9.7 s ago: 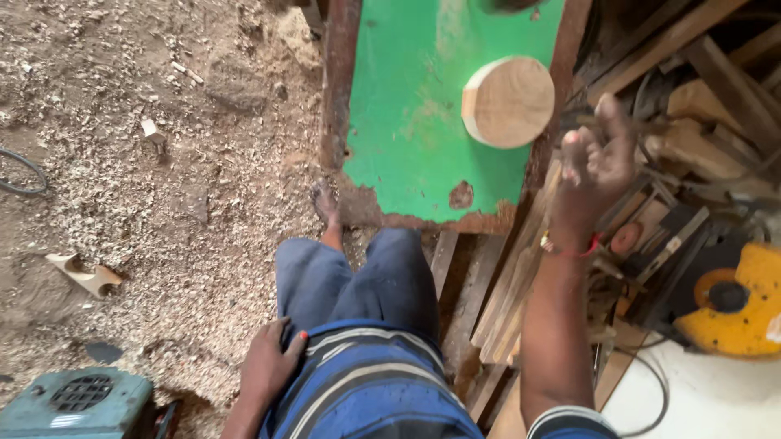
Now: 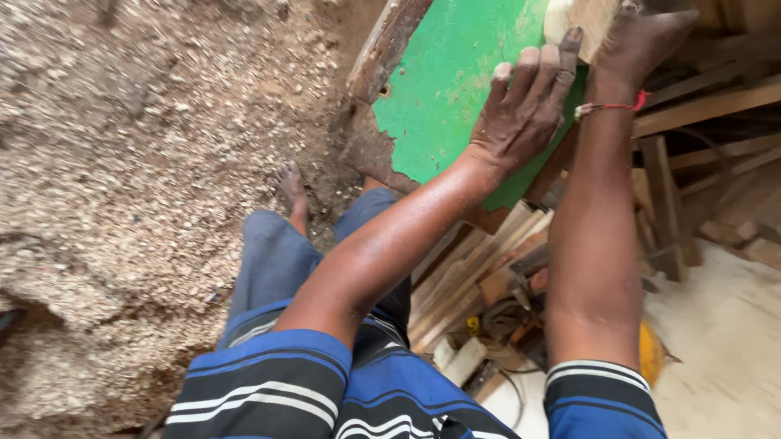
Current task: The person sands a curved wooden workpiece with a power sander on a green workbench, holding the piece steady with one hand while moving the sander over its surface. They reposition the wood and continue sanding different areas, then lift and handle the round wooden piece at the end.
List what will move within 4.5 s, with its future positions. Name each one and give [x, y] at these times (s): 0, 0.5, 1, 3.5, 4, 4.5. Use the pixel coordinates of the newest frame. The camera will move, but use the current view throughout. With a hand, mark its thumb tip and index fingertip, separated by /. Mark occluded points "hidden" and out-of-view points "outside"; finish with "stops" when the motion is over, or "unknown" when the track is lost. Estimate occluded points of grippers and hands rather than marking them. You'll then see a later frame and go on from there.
round pale wooden block: [581, 22] [589, 12] [591, 12] [593, 20] [598, 16] [548, 39]
left hand: [552, 89]/[574, 22] [558, 80]/[580, 13] [564, 72]/[587, 2] unknown

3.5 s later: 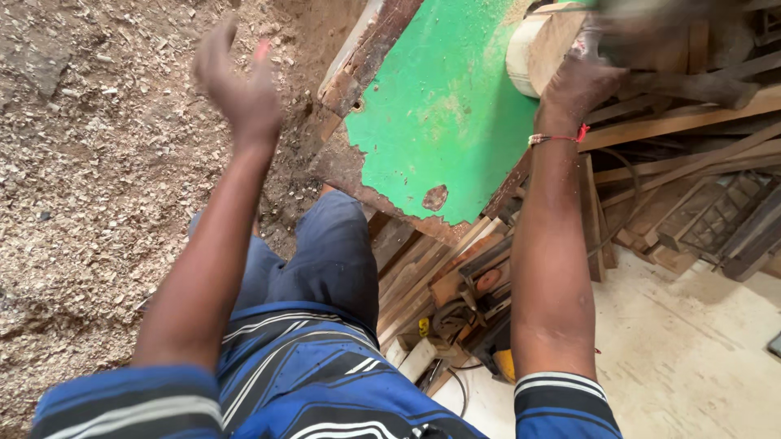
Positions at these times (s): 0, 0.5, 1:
round pale wooden block: [544, 50] [547, 46] [506, 64]
right hand: [597, 5]/[612, 12] outside/[616, 12] [555, 34]/[550, 34]

